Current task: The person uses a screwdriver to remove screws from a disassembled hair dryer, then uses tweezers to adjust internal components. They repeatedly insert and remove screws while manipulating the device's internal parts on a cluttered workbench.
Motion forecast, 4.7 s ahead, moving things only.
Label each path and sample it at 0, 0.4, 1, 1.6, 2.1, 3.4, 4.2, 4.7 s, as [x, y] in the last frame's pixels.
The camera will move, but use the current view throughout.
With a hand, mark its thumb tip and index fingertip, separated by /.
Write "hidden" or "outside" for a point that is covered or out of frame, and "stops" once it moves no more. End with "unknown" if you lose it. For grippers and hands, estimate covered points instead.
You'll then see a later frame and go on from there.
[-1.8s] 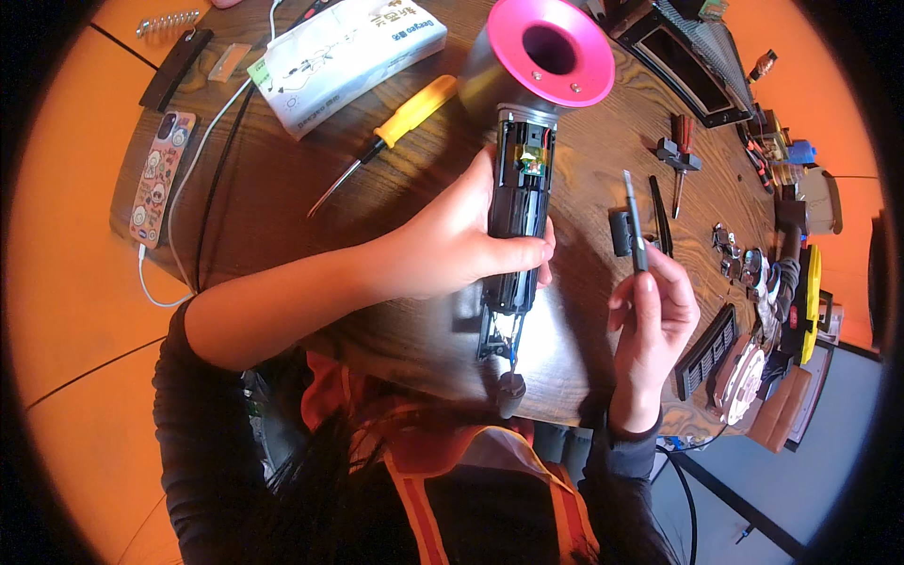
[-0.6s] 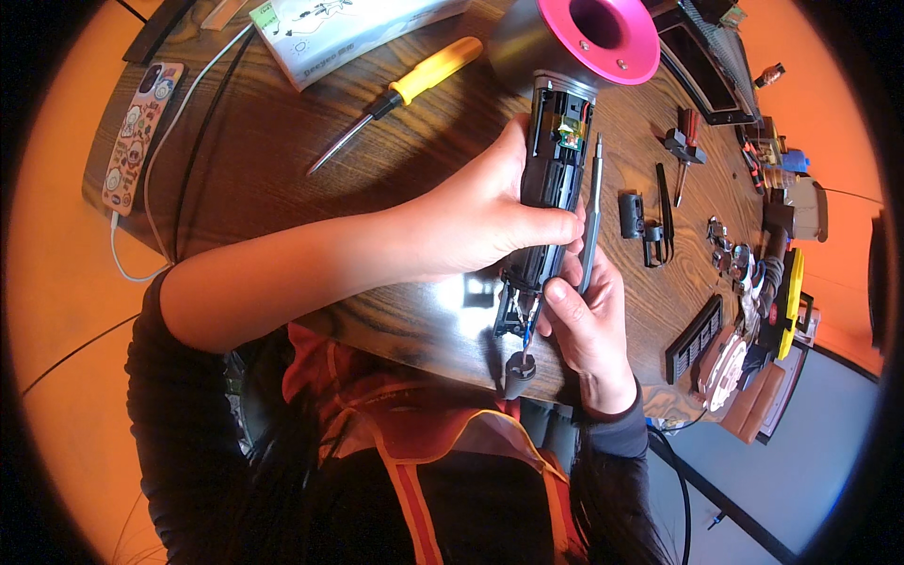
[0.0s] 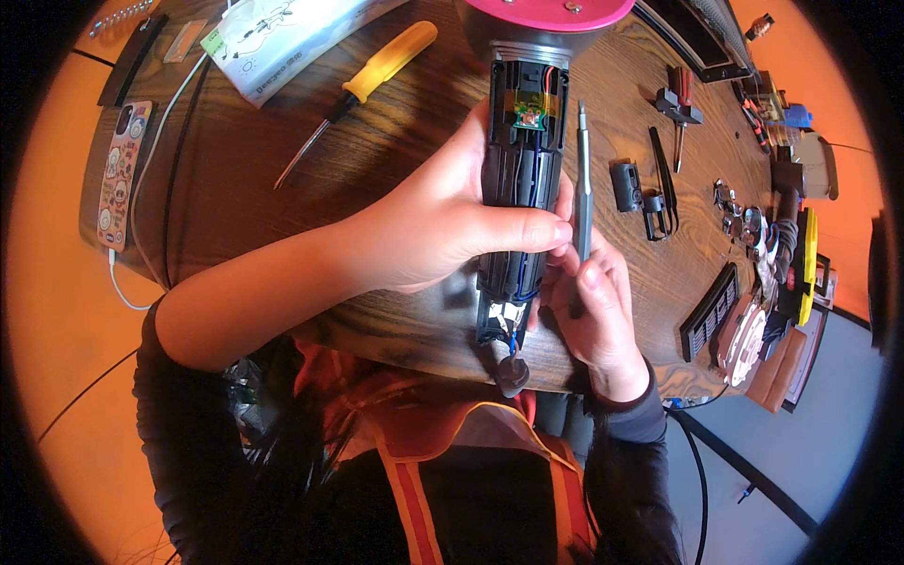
pink and grey hair dryer: [525, 141] [521, 141] [519, 139] [516, 128] [518, 111] [502, 110] stops
grey precision screwdriver: [583, 205] [583, 204] [579, 203] [668, 188] [758, 239] [733, 181] [743, 188] [734, 168]
left hand: [561, 236]/[555, 116] [556, 231]/[553, 114] [553, 223]/[550, 113] [538, 216]/[523, 107] [512, 198]/[502, 113] [473, 141]/[463, 95] [276, 329]/[270, 311] [196, 236]/[215, 230]
right hand: [559, 265]/[548, 249] [520, 309]/[543, 239] [514, 307]/[533, 234] [666, 216]/[632, 190] [757, 249]/[748, 222] [719, 190]/[708, 179] [731, 189]/[721, 176] [724, 169]/[712, 156]

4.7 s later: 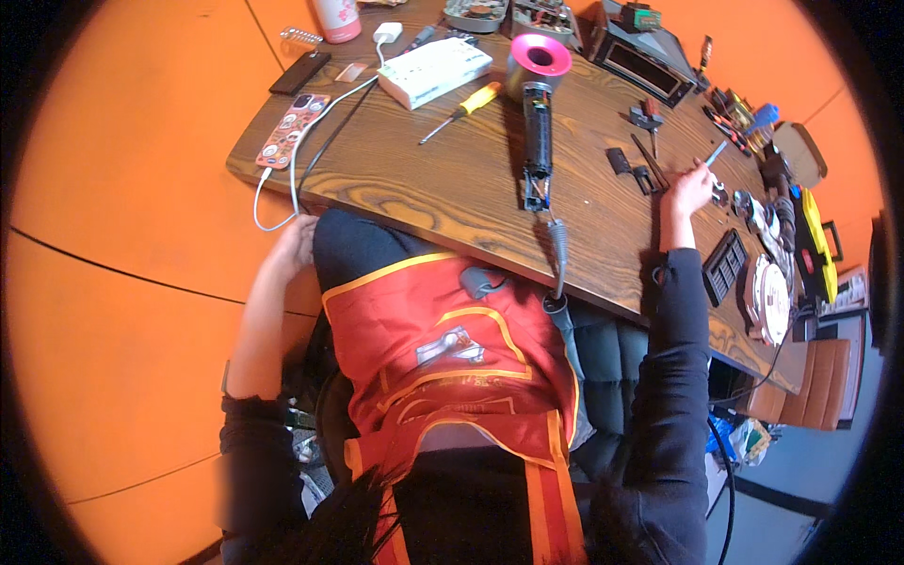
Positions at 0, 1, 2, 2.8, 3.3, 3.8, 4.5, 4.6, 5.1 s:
grey precision screwdriver: [709, 160] [708, 161] [669, 123] [693, 135] [699, 119] [741, 118] [729, 113] [723, 113] [670, 119]
red-handled screwdriver: [653, 121] [653, 121] [620, 119] [608, 115] [610, 101] [613, 100] [622, 103] stops
dark curved magnet block: [646, 120] [646, 120] [624, 118] [618, 120] [627, 114] [671, 99] [674, 84] [666, 87] [612, 122]
left hand: [314, 215]/[329, 217] [304, 243]/[314, 234] [564, 117]/[573, 96] [604, 149]/[594, 160] [589, 147]/[582, 146] [604, 125]/[599, 120] [609, 104]/[603, 104] [612, 110]/[605, 105] [580, 99]/[580, 81]
right hand: [702, 163]/[691, 158] [697, 155]/[689, 162] [633, 134]/[649, 130] [620, 133]/[657, 146] [634, 128]/[672, 139] [675, 114]/[712, 131] [681, 98]/[708, 118] [674, 101]/[701, 118] [625, 132]/[655, 140]

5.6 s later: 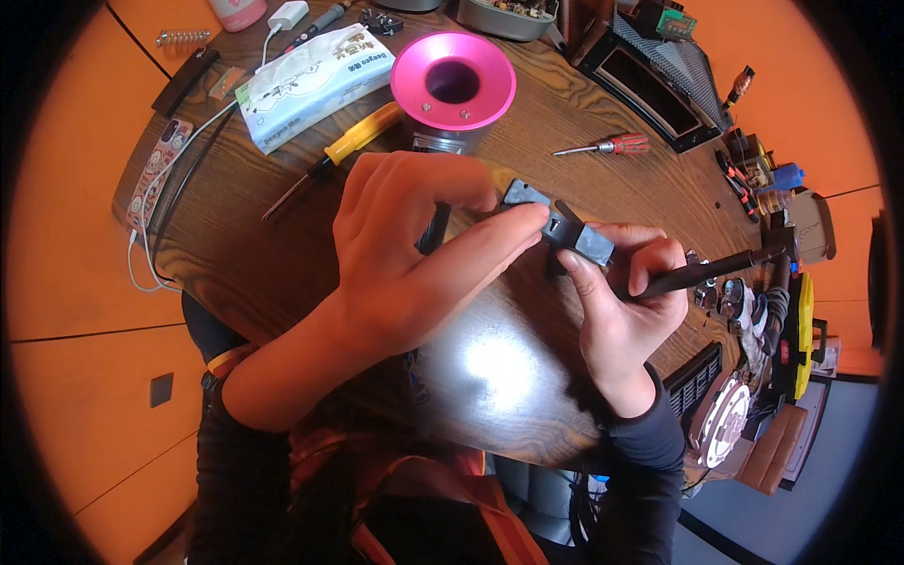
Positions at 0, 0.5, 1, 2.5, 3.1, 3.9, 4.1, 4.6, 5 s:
grey precision screwdriver: [702, 271] [686, 278] [667, 243] [623, 195] [542, 238] [551, 313] [548, 318] [539, 343] [530, 364]
dark curved magnet block: [559, 226] [566, 237] [569, 228] [503, 223] stops
tiny screw: hidden hidden hidden [335, 295] [367, 283] [405, 290] hidden hidden hidden
left hand: [503, 243]/[531, 206] [519, 234]/[533, 215] [516, 273]/[529, 247] [332, 305]/[322, 271] [362, 290]/[340, 247] [392, 289]/[390, 256] [404, 301]/[406, 276] [409, 311]/[414, 286] [408, 314]/[418, 282]
right hand: [564, 252]/[627, 280] [555, 253]/[615, 283] [557, 245]/[612, 269] [595, 218]/[585, 210] [559, 305]/[539, 260] [578, 331]/[590, 293] [554, 331]/[594, 297] [531, 366]/[576, 324] [516, 393]/[538, 373]

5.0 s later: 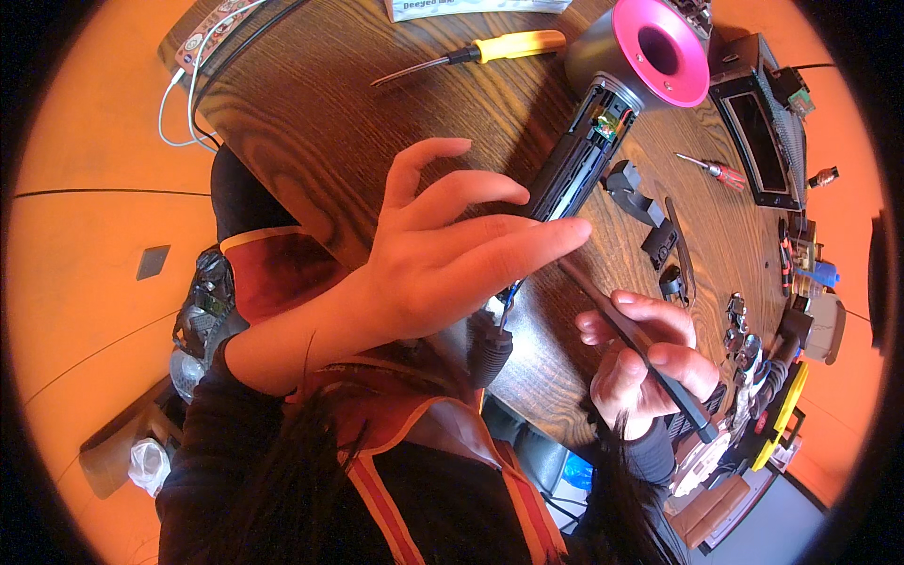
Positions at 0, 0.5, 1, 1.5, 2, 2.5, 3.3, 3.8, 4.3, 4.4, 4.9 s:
grey precision screwdriver: [643, 346] [675, 343] [653, 342] [643, 344] [632, 347] [652, 330] [661, 316] [660, 316] [655, 321] [655, 321] [661, 313]
tiny screw: hidden [582, 250] [570, 257] [560, 252] [557, 251] hidden hidden hidden hidden hidden hidden
left hand: [523, 250]/[564, 222] [510, 226]/[513, 141] [555, 231]/[551, 189] [555, 235]/[546, 183] [554, 236]/[543, 183] [556, 238]/[554, 194] [559, 240]/[559, 196] stops
right hand: [619, 371]/[648, 357] [669, 386]/[709, 353] [630, 390]/[691, 348] [583, 374]/[648, 351] [568, 370]/[609, 344] [584, 336]/[634, 281] [650, 329]/[749, 332] [643, 348]/[722, 339] [628, 346]/[748, 358] [625, 336]/[695, 283] [616, 322]/[664, 261]

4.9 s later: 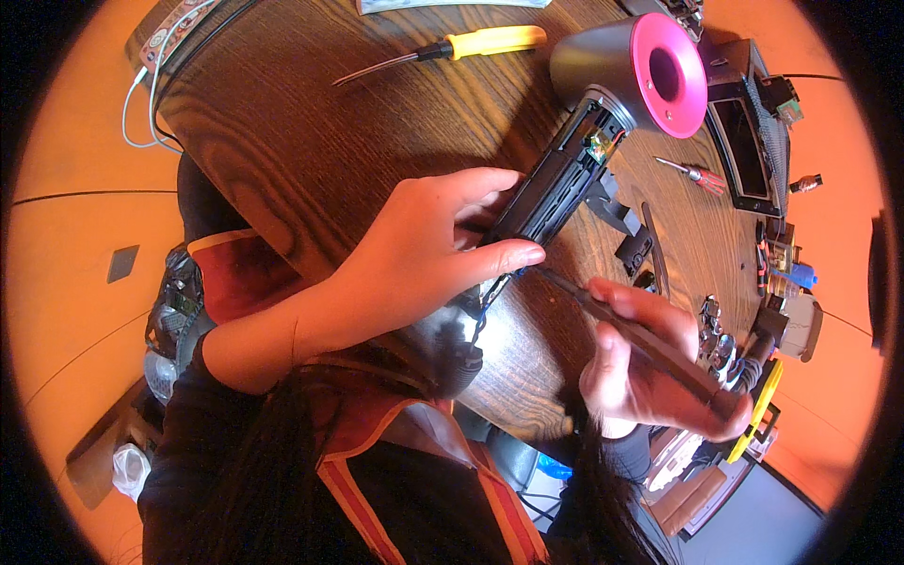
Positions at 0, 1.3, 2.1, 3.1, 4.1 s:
grey precision screwdriver: [636, 333] [633, 345] [626, 349] [630, 348] [620, 358]
right hand: [589, 340]/[642, 281] [575, 320]/[618, 293] [570, 345]/[610, 293] [569, 348]/[608, 302] [568, 336]/[602, 303]

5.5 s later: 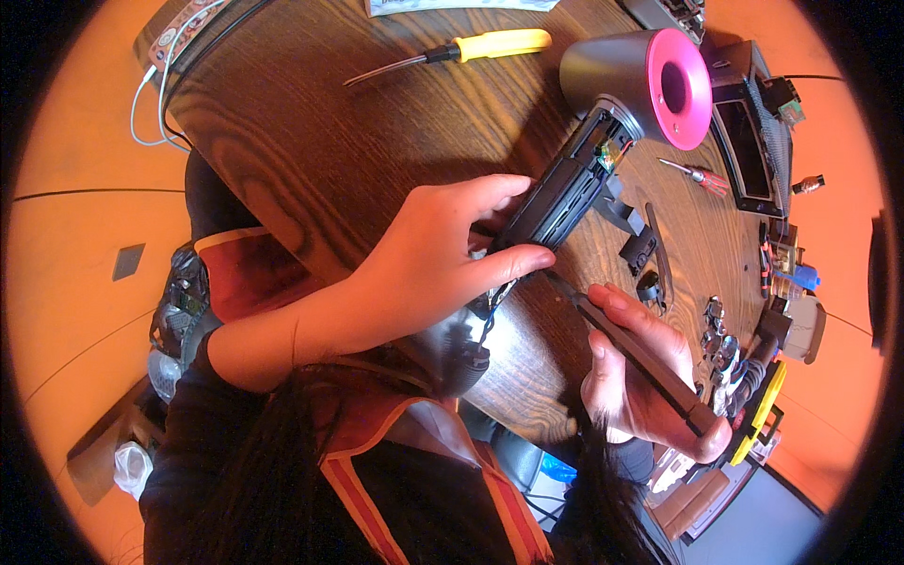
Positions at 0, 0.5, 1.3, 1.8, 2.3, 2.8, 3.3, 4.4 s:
pink and grey hair dryer: [592, 157] [590, 154] [575, 151] [632, 120] stops
grey precision screwdriver: [631, 349] [632, 340] [678, 242] [686, 223] [682, 218] stops
dark curved magnet block: [619, 210] [619, 210] [619, 210] [619, 210] [632, 217] [604, 244] [602, 237] [622, 245]
left hand: [548, 257]/[543, 207] [540, 266]/[540, 188] [513, 234]/[521, 177] [530, 194]/[566, 161] [593, 193]/[629, 181] [599, 218]/[629, 200] [599, 208]/[631, 195] [600, 237]/[604, 225]
right hand: [587, 344]/[624, 307] [581, 333]/[617, 305] [705, 251]/[740, 230] [702, 229]/[735, 230] [705, 229]/[724, 224] [709, 228]/[720, 223] stops

